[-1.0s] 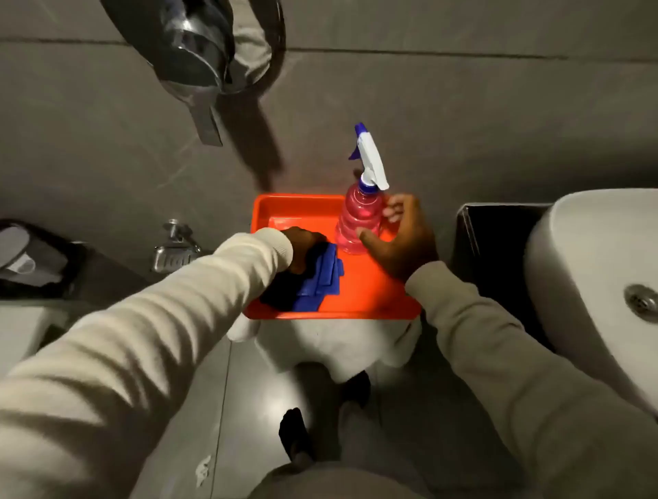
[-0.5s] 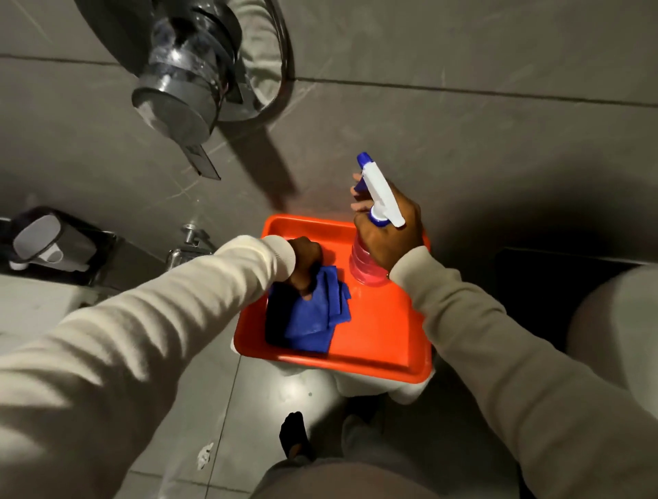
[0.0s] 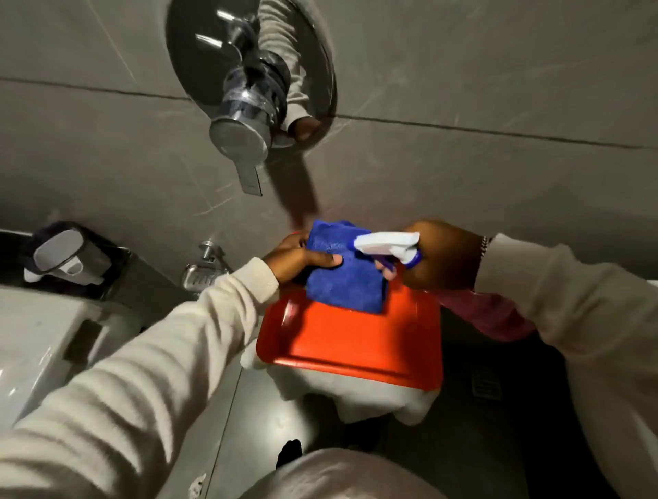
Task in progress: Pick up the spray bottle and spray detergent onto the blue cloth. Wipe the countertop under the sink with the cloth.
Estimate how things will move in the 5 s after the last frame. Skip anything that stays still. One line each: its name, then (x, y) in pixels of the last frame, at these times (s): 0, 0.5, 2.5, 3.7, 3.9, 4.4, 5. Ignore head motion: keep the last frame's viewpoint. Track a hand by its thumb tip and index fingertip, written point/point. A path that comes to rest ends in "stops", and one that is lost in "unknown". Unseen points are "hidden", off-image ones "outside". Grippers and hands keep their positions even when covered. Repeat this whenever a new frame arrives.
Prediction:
pink spray bottle: (452, 288) (465, 317) (380, 259) stops
blue cloth: (347, 268) (339, 292) (562, 478) outside outside outside outside
left hand: (341, 265)/(345, 246) (327, 282)/(330, 262) (554, 435)/(556, 402) outside outside outside outside
right hand: (390, 265)/(367, 250) (384, 321)/(367, 278) (603, 464)/(554, 417) outside outside outside outside

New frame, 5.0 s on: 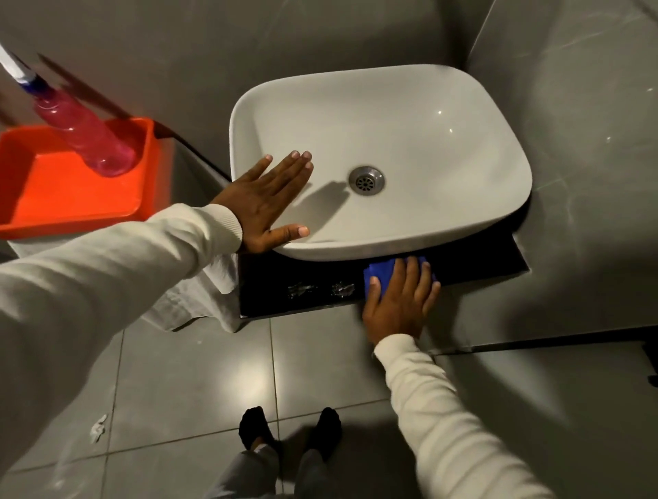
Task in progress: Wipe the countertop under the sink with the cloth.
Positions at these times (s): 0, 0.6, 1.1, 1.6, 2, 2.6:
blue cloth: (391, 278) (367, 292) (329, 306) (298, 302) (252, 267) (238, 306)
left hand: (306, 226)/(309, 164) (288, 222)/(306, 157) (270, 194)/(297, 134) (269, 184)/(297, 125) (272, 180)/(296, 129) (237, 302)/(239, 301)
right hand: (379, 280)/(402, 266) (359, 290)/(380, 272) (327, 287)/(359, 277) (297, 290)/(328, 281) (231, 264)/(256, 250) (236, 323)/(255, 300)

